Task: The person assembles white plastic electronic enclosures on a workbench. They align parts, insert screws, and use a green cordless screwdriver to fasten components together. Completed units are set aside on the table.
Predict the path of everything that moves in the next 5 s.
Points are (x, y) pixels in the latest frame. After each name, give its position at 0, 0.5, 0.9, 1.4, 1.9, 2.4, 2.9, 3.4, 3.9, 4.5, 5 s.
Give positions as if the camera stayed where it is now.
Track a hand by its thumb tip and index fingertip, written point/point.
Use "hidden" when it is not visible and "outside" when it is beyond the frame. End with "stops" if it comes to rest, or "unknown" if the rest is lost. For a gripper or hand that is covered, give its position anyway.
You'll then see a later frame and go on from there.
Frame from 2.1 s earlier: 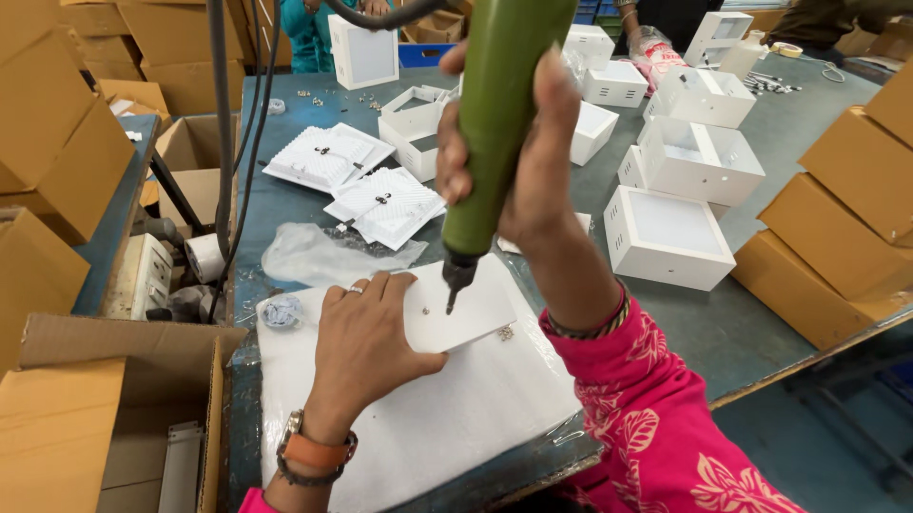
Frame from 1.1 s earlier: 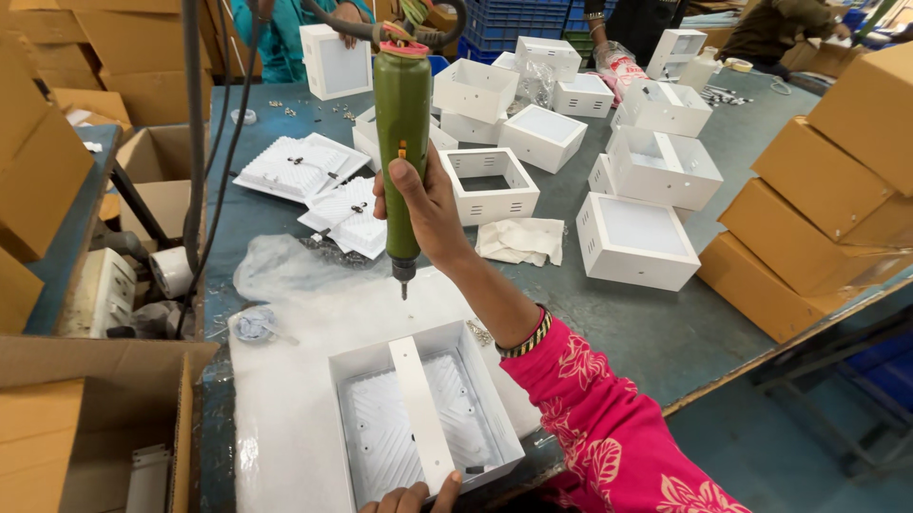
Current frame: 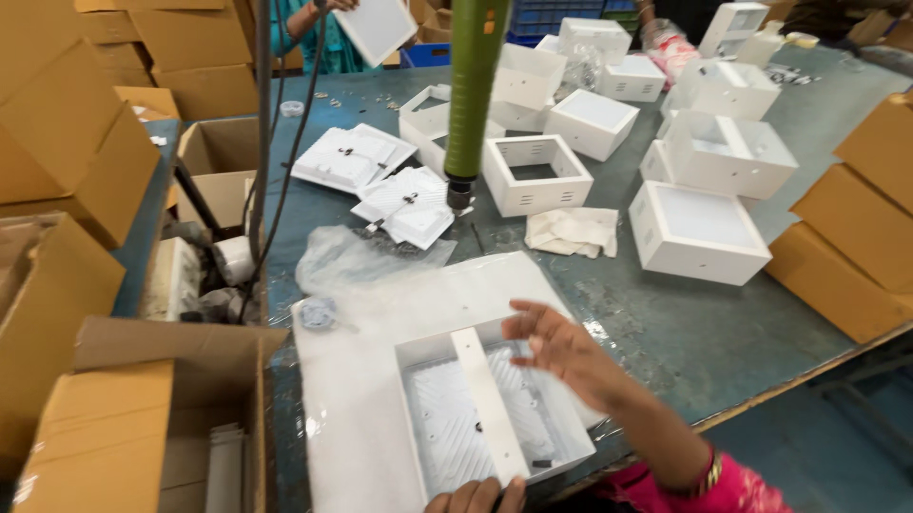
white enclosure with crossbar: (489, 410) (478, 413) (485, 405) (484, 435) (493, 436) (613, 349) (698, 231) (706, 217) (674, 223) stops
empty white enclosure frame: (536, 174) (536, 174) (536, 174) (536, 174) (536, 174) (536, 174) (536, 174) (536, 174) (536, 174) (556, 139) (548, 400)
left hand: (508, 489)/(511, 478) (420, 466)/(370, 426) (442, 482)/(397, 427) (440, 461)/(390, 415) (454, 448)/(387, 401) (509, 476)/(463, 408) (531, 499)/(499, 425) (534, 496)/(497, 422) (503, 474)/(508, 435) (500, 467)/(499, 437) (403, 406)/(426, 354)
right hand: (527, 343)/(508, 306) (532, 379)/(496, 365) (509, 387)/(472, 372) (529, 435)/(479, 403) (544, 454)/(496, 407) (668, 329)/(632, 310) (732, 203)/(724, 204) (716, 188)/(726, 187) (525, 193)/(542, 151) (546, 197)/(554, 183) (657, 380)/(646, 389)

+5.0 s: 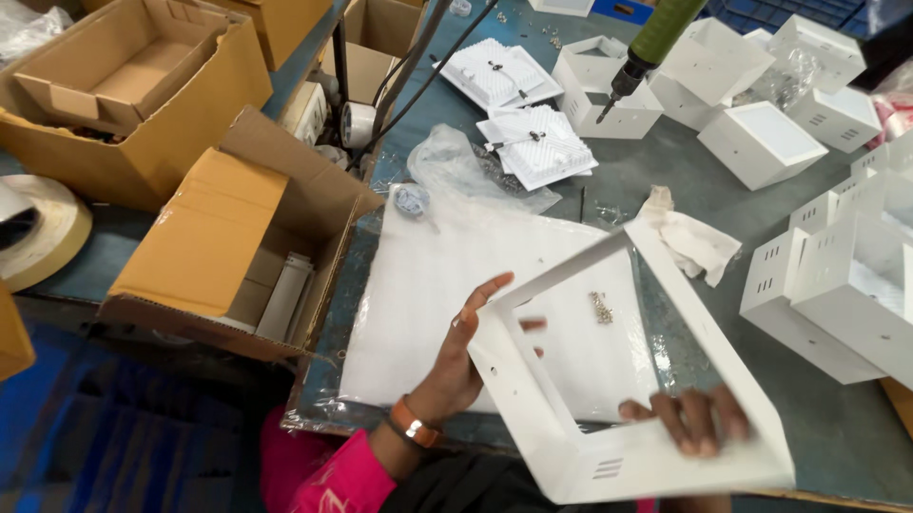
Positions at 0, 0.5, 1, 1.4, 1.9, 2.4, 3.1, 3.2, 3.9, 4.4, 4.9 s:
empty white enclosure frame: (621, 368) (561, 339) (547, 351) (535, 341) (533, 326) stops
white ribbed panel with wire: (539, 143) (539, 143) (539, 143) (539, 143) (539, 143) (531, 133) (710, 258) (665, 273) (549, 349) (587, 398) (582, 409)
left hand: (472, 312)/(504, 282) (438, 304)/(451, 296) (471, 384)/(452, 337) (460, 367)/(455, 313) (434, 407)/(420, 331) (401, 364)/(407, 338) (467, 324)/(460, 284) (497, 315)/(495, 268) (467, 290)/(494, 273) (537, 338)/(565, 307) (545, 331)/(590, 330)
right hand: (733, 413)/(718, 416) (678, 379)/(604, 333) (618, 349)/(597, 312) (592, 329)/(585, 298) (565, 176)/(561, 161) (549, 120)/(544, 122) (808, 273)/(786, 276) (735, 339)/(740, 311) (556, 383)/(559, 370) (533, 484)/(503, 457) (555, 476)/(541, 458)

